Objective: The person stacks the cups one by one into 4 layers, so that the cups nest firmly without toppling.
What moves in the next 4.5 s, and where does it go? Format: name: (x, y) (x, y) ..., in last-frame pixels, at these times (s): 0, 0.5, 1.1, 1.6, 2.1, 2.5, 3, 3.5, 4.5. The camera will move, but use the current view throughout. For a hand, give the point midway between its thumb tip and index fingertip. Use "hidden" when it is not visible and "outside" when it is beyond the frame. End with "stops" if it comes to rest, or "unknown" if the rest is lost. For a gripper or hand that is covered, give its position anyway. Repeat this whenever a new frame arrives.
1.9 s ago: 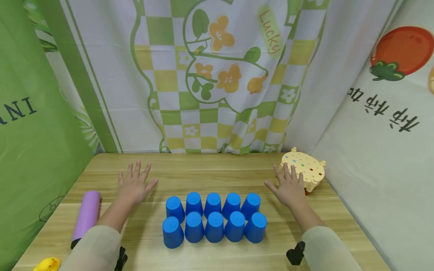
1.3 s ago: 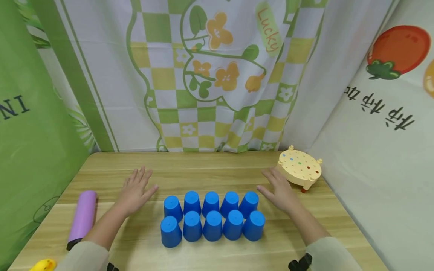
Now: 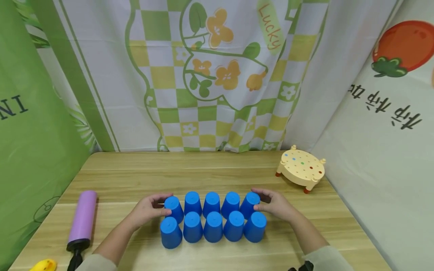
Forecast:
blue plastic cup: (174, 208) (170, 192) (192, 171) (201, 178) (202, 182) stops
blue plastic cup: (250, 203) (250, 187) (231, 172) (220, 178) (219, 182) stops
left hand: (177, 201) (174, 182) (197, 162) (205, 168) (206, 172) (206, 172) (197, 169) (194, 185) (196, 196)
right hand: (254, 196) (255, 178) (236, 163) (225, 168) (223, 173) (222, 173) (228, 171) (234, 185) (234, 196)

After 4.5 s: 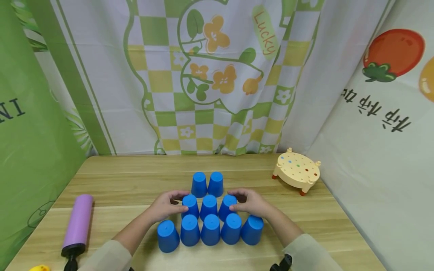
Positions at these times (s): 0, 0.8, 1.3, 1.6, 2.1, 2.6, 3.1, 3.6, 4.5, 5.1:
blue plastic cup: (190, 205) (181, 187) stops
blue plastic cup: (228, 205) (228, 205) (228, 205) (228, 206) (229, 204) (234, 192) (233, 184) stops
left hand: (193, 199) (183, 177) (183, 177) (183, 177) (176, 179) (171, 196) (171, 212) (172, 219) (173, 223) (173, 223)
right hand: (231, 198) (231, 199) (231, 199) (231, 199) (233, 197) (239, 182) (238, 174) (236, 175) (246, 186) (256, 214)

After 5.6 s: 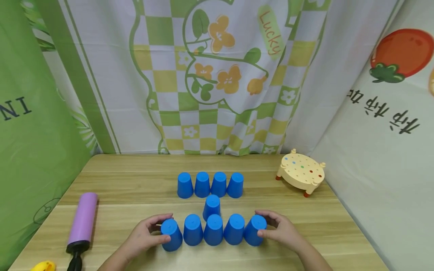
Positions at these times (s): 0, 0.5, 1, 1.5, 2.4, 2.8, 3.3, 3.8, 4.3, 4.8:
blue plastic cup: (172, 235) (174, 195) (188, 173) (195, 169) stops
blue plastic cup: (255, 230) (255, 229) (248, 191) (233, 169) (233, 168) (230, 171) stops
left hand: (176, 221) (177, 186) (192, 163) (200, 158) (198, 156) (193, 157) (183, 177) (197, 206) (199, 216) (200, 218)
right hand: (258, 219) (258, 216) (251, 181) (236, 159) (234, 157) (238, 157) (243, 176) (238, 203) (235, 218) (235, 218)

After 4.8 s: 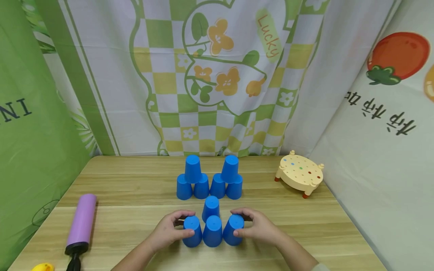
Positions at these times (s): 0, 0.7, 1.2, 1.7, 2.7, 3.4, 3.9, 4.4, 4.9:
blue plastic cup: (233, 230) (233, 192) (219, 165) (214, 162) (210, 168) stops
right hand: (234, 219) (236, 184) (221, 156) (213, 152) (210, 159) (214, 157) (223, 185) (217, 217) (215, 221)

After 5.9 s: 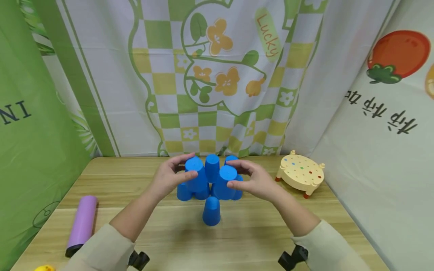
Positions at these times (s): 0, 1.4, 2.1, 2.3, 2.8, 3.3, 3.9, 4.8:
blue plastic cup: (212, 212) (212, 212) (212, 212) (212, 212) (212, 212) (212, 212) (211, 211) (216, 186)
blue plastic cup: (196, 175) (203, 149) stops
blue plastic cup: (225, 183) (223, 149) stops
left hand: (200, 163) (207, 135) (198, 144) (190, 152) (185, 169) (185, 176) stops
right hand: (229, 173) (227, 139) (233, 141) (236, 146) (233, 166) (221, 190) (214, 200) (220, 178)

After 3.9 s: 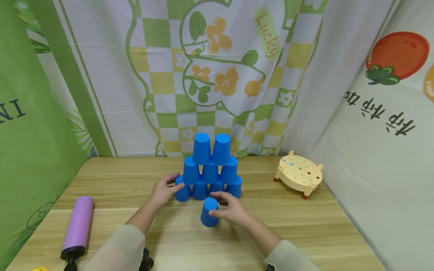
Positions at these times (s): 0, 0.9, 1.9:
blue plastic cup: (210, 212) (215, 188) (211, 124)
right hand: (213, 201) (218, 178) (214, 111)

